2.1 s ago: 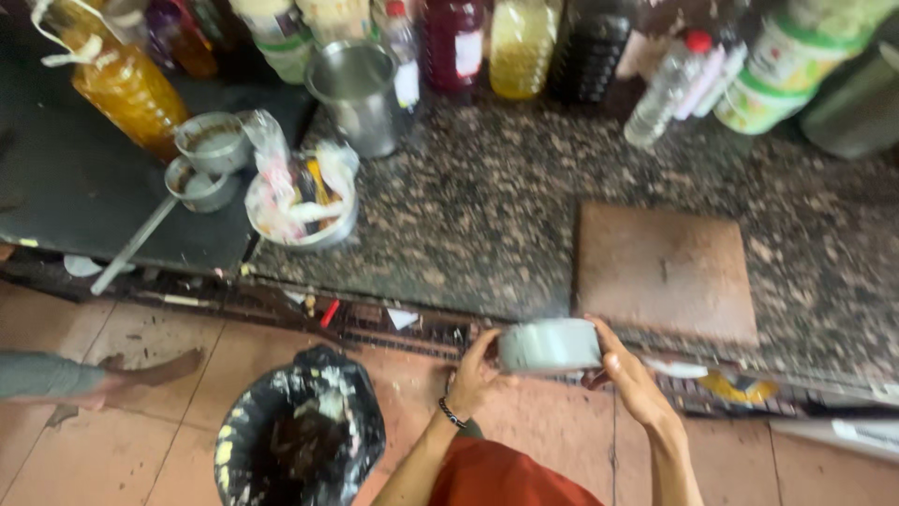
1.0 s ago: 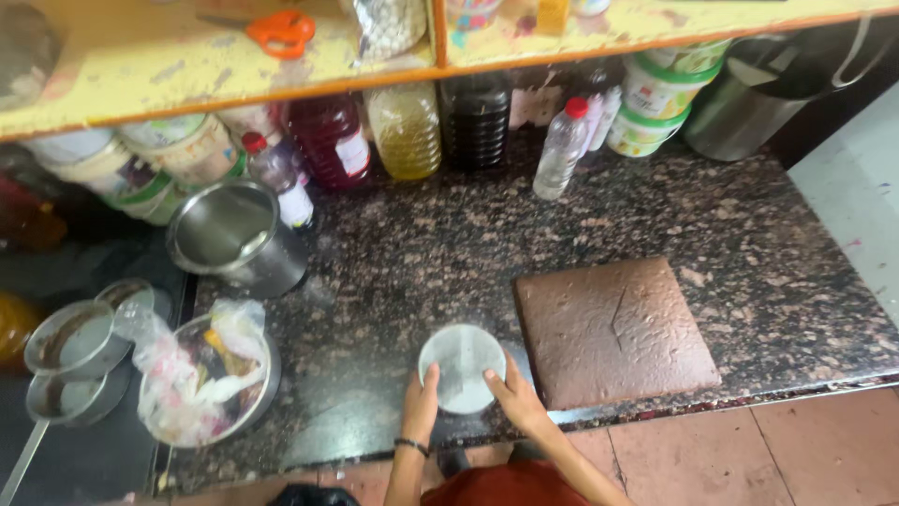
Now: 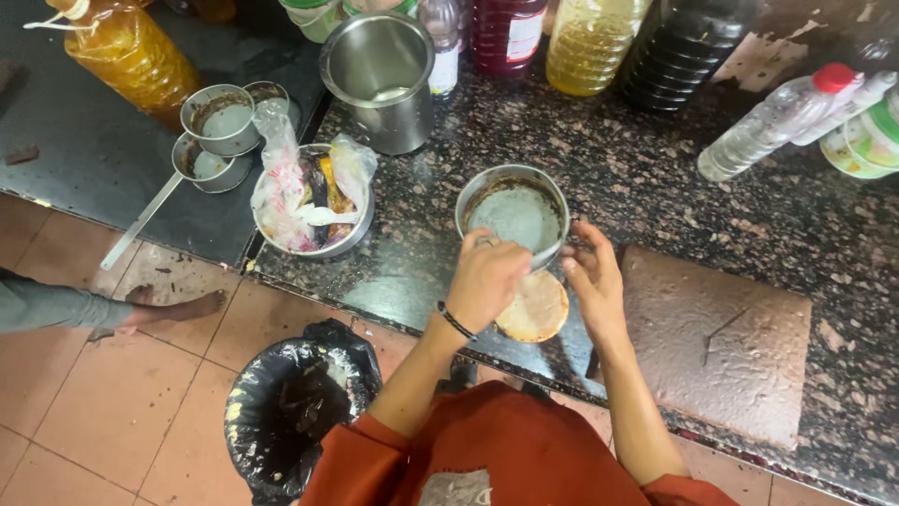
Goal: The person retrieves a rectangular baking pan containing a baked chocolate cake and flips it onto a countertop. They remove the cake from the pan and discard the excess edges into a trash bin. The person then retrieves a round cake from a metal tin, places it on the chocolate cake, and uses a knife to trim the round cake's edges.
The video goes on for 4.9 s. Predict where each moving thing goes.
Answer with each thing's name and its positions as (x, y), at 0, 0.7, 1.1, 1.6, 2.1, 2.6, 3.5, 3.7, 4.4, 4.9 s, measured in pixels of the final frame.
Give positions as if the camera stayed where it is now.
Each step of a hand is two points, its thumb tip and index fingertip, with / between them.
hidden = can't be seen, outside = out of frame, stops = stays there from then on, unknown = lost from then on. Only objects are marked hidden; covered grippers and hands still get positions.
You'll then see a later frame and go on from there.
round metal cake tin: (511, 215) (405, 422) (438, 451) (479, 355) (432, 354) hidden hidden hidden hidden hidden
round yellow cake: (534, 306) (534, 306) (534, 306) (534, 306) (534, 306) (534, 306) (520, 305) (485, 319) (473, 287) (473, 287)
long knife with purple handle: hidden hidden hidden hidden hidden hidden (255, 336) (255, 336) (255, 336) (447, 301)
left hand: (523, 271)/(524, 269) (442, 464)/(442, 455) (462, 467)/(465, 461) (458, 404)/(460, 400) (449, 420)/(451, 413) (416, 427)/(420, 416) (466, 304)/(478, 291) (428, 321)/(474, 297) (388, 272)/(386, 246) (502, 373)/(502, 350)
right hand: (565, 269)/(579, 233) (451, 407)/(448, 391) (491, 453)/(486, 440) (493, 366)/(495, 368) (470, 400)/(465, 404) (460, 416)/(456, 408) (546, 306)/(546, 278) (521, 317)/(521, 285) (526, 338)/(523, 324) (509, 356)/(503, 344)

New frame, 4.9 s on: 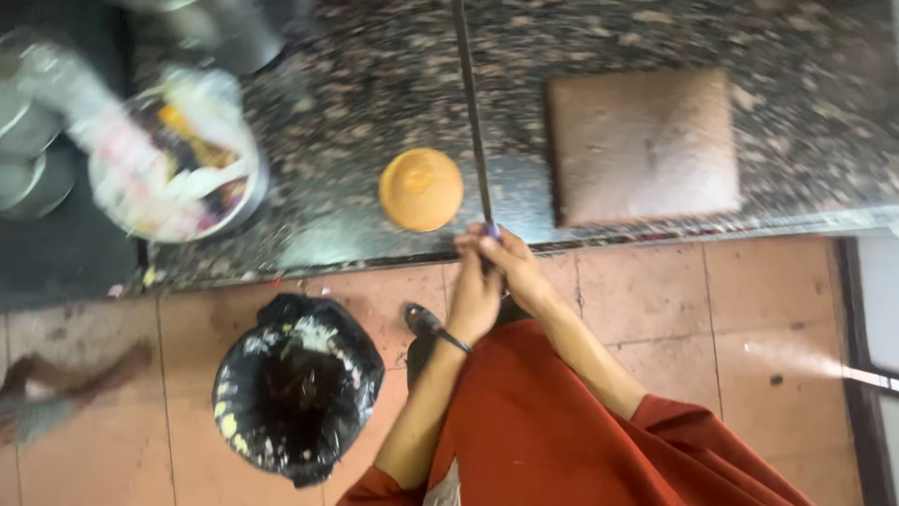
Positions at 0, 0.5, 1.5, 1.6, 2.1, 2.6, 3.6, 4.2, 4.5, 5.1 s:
long knife with purple handle: (478, 148) outside outside outside outside outside outside outside outside outside
left hand: (492, 258)/(482, 236) (688, 193)/(684, 149) (715, 123)/(718, 90) (715, 122)/(718, 90) (722, 119)/(721, 88) (721, 118)/(720, 88) (710, 130)/(709, 92) stops
right hand: (491, 239)/(480, 231) (721, 229)/(722, 215) (746, 204)/(761, 168) (746, 196)/(761, 159) (744, 185)/(754, 151) (741, 226)/(755, 192) (748, 185)/(746, 161) (759, 212)/(759, 184) (745, 175)/(743, 150) (745, 232)/(739, 206)

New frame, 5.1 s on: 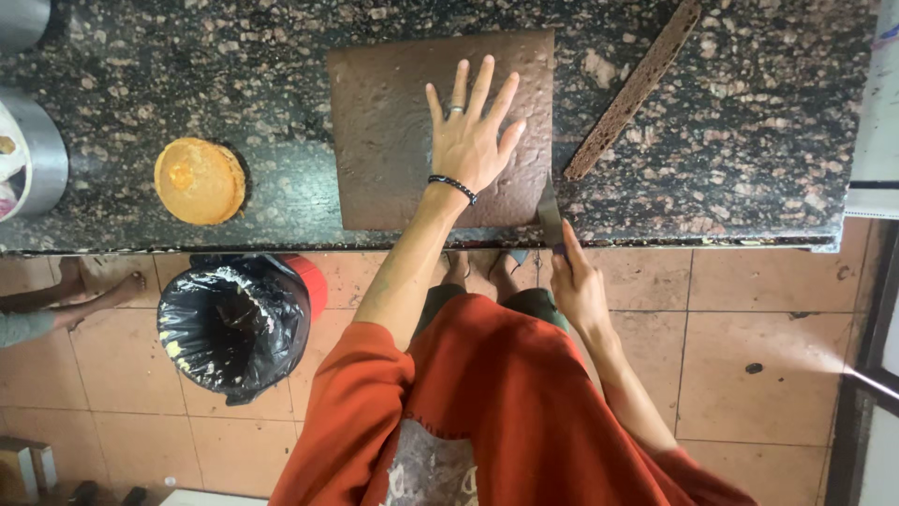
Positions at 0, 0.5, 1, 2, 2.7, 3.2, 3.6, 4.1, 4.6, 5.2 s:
long knife with purple handle: (549, 211) (543, 229) (503, 224) (446, 220) (417, 216) (408, 236) (407, 235) (427, 258) (420, 252) (517, 253)
left hand: (520, 125)/(514, 77) (506, 141)/(490, 84) (503, 141)/(486, 83) (454, 148)/(432, 98) (396, 157)/(367, 111) (395, 156)/(367, 109) (401, 157)/(374, 113) (440, 160)/(390, 119) (437, 158)/(389, 118) (395, 151)/(365, 119)
right hand: (557, 256)/(564, 221) (550, 279)/(544, 298) (505, 249)/(502, 274) (444, 234)/(438, 251) (417, 244)/(418, 270) (407, 270)/(405, 283) (416, 270)/(422, 295) (438, 286)/(446, 306) (444, 283)/(456, 302) (557, 295)/(560, 314)

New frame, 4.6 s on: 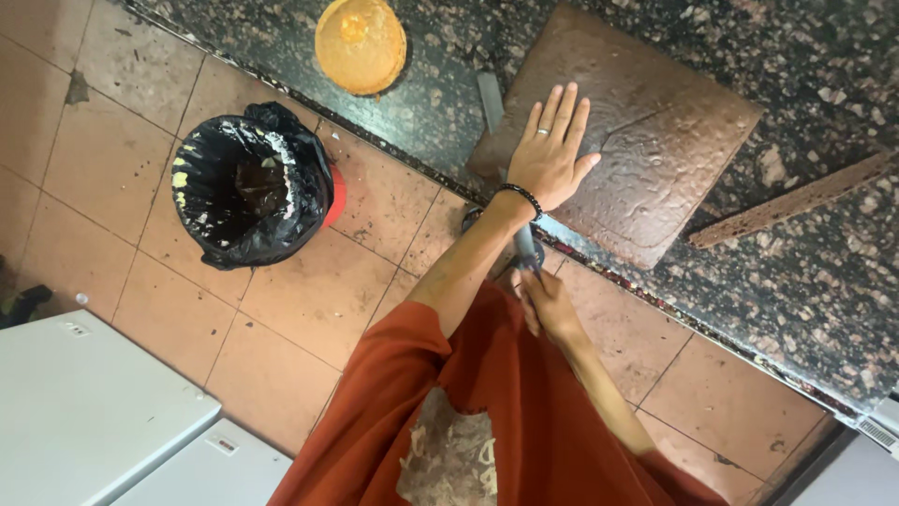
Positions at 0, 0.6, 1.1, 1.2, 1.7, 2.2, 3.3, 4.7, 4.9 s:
round yellow cake: (361, 45) (361, 45) (361, 45) (361, 45) (361, 45) (361, 45) (661, 217) stops
long knife with purple handle: (520, 232) (600, 284) (571, 235) (550, 266) (320, 255) (340, 134) (844, 221) (852, 230) (852, 230)
thin sheet of chocolate cake crust: hidden (622, 142) (594, 100) (564, 83) (233, 189) (197, 201) hidden hidden hidden
left hand: (597, 161)/(583, 102) (576, 133)/(565, 89) (599, 131)/(542, 52) (550, 115)/(481, 30) (226, 229)/(195, 209) (192, 233)/(194, 227) (623, 261)/(682, 216) (595, 193)/(601, 170) (610, 204)/(608, 169)
right hand: (526, 272)/(525, 293) (616, 338)/(606, 355) (567, 282)/(578, 282) (540, 287)/(561, 273) (403, 273)/(363, 249) (393, 195)/(393, 164) (751, 284)/(795, 281) (675, 272)/(729, 239) (768, 298)/(819, 288)

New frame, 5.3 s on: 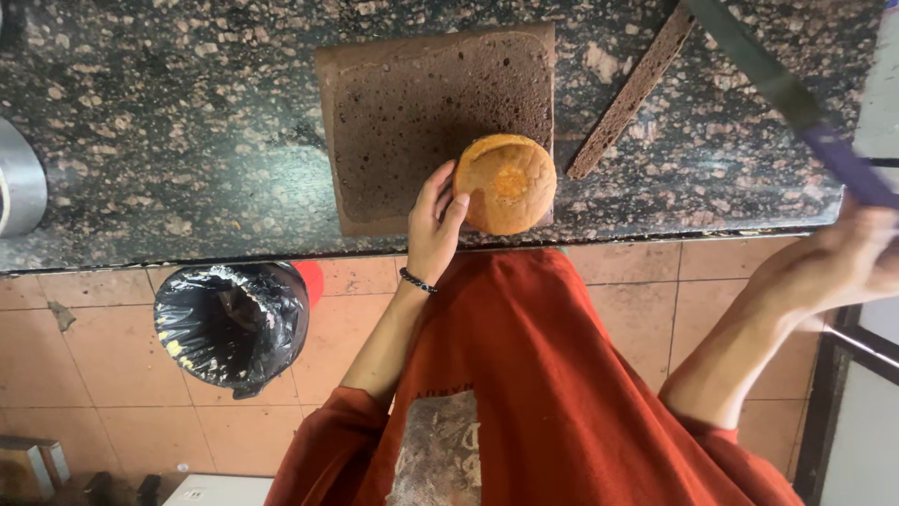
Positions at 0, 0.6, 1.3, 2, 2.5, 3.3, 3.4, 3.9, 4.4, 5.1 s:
round yellow cake: (504, 184) (510, 174) (504, 166) (504, 162) (503, 163) (497, 159) (497, 157) (493, 161) stops
long knife with purple handle: (780, 87) (669, 256) (628, 45) (598, 46) (562, 12) (496, 47) (492, 54) (478, 88) (406, 88) (420, 136)
left hand: (463, 196)/(450, 163) (523, 217)/(516, 165) (537, 221)/(550, 167) (540, 211)/(548, 160) (537, 211)/(547, 161) (526, 203)/(543, 158) (527, 202)/(543, 157) (532, 204)/(544, 157) (530, 203)/(546, 159) (537, 195)/(548, 157)
right hand: (771, 209)/(788, 192) (751, 444)/(773, 369) (691, 260)/(695, 219) (658, 243)/(678, 211) (623, 183)/(646, 168) (597, 179)/(596, 158) (602, 196)/(611, 158) (581, 185)/(596, 148) (496, 170)/(493, 143) (493, 169)/(506, 177)

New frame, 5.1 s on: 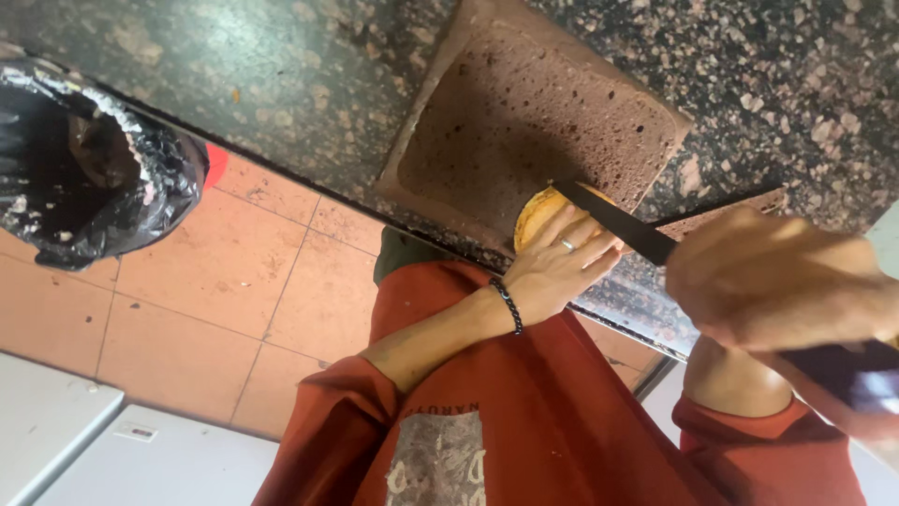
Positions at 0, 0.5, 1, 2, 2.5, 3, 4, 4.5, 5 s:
long knife with purple handle: (639, 236) (603, 260) (565, 285) (553, 327) (552, 354) (559, 378) (626, 472) (645, 489) (656, 490)
left hand: (584, 275)/(616, 251) (586, 274)/(617, 250) (588, 274)/(621, 249) (605, 272)/(629, 236) (613, 267)/(630, 235) (586, 322)/(595, 304) (555, 248)/(612, 193) stops
right hand: (738, 344)/(730, 350) (819, 401)/(700, 367) (788, 414)/(649, 359) (734, 487)/(666, 369) outside/(637, 409) outside/(610, 419) outside outside outside

